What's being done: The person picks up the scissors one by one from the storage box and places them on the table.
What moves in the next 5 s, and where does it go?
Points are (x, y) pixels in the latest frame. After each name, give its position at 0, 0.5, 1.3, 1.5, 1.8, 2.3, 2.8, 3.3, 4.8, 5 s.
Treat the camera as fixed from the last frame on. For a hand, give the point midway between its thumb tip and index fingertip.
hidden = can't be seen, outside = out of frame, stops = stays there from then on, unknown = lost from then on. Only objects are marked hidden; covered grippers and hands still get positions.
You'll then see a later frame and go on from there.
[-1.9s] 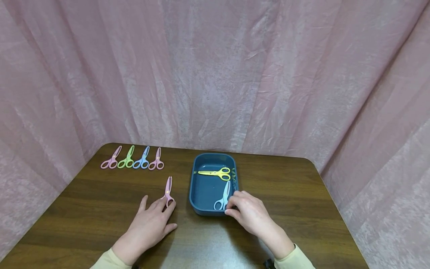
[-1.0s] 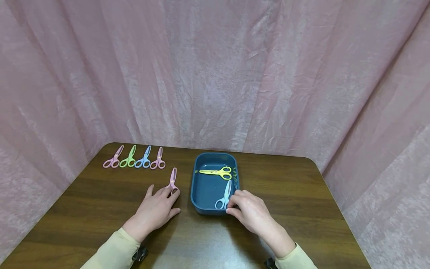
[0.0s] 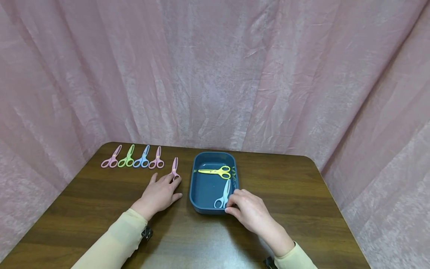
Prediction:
pink scissors: (174, 170) (175, 165) (174, 159) stops
left hand: (179, 186) (181, 180) (181, 173) (181, 173) (181, 173) (181, 172) (181, 168) (188, 166) (213, 175) (216, 176)

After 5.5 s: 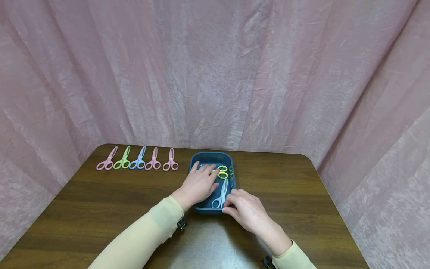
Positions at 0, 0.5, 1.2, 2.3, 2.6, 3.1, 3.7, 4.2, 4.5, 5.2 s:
yellow scissors: (218, 172) (218, 172) (214, 171) (212, 176) (210, 177) (209, 178) (213, 179) stops
left hand: (217, 177) (221, 179) (221, 183) (217, 188) (216, 190) (216, 190) (216, 191) (213, 189) stops

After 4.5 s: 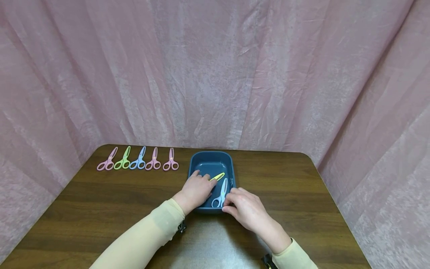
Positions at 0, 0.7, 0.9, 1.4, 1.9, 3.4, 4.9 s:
yellow scissors: (213, 180) (212, 181) (212, 181) (211, 181) (213, 177) (196, 176) (170, 193)
left hand: (212, 188) (210, 190) (210, 190) (209, 191) (210, 188) (195, 188) (168, 205)

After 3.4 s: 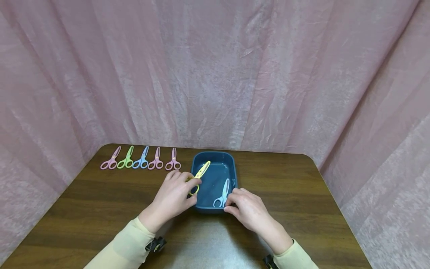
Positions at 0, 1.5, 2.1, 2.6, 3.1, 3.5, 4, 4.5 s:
yellow scissors: (198, 176) (173, 193) (171, 193) (171, 193) (170, 194) (172, 194) (172, 194) (174, 191)
left hand: (197, 188) (170, 204) (169, 204) (170, 203) (169, 210) (171, 211) stops

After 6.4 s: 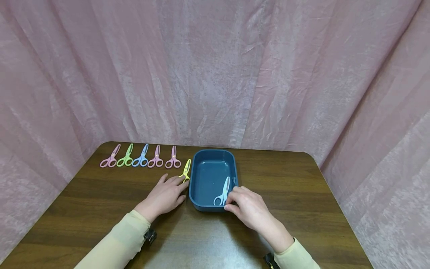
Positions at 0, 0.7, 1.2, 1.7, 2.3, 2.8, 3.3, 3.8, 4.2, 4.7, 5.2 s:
yellow scissors: (185, 172) (187, 166) (188, 163) (188, 160) stops
left hand: (186, 188) (188, 182) (189, 178) (190, 174) (190, 171) (190, 170) unknown

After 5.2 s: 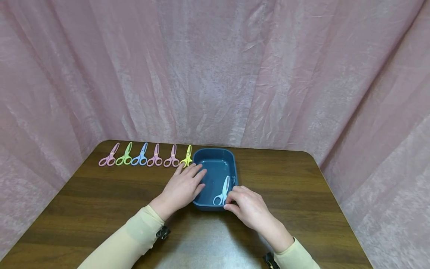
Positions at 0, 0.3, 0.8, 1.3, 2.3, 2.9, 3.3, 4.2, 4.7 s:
pale blue scissors: (224, 192) (224, 192) (224, 192) (224, 192) (224, 190) (219, 185) stops
left hand: (204, 178) (208, 181) (215, 187) (219, 189) (223, 195) (218, 193) (214, 190) stops

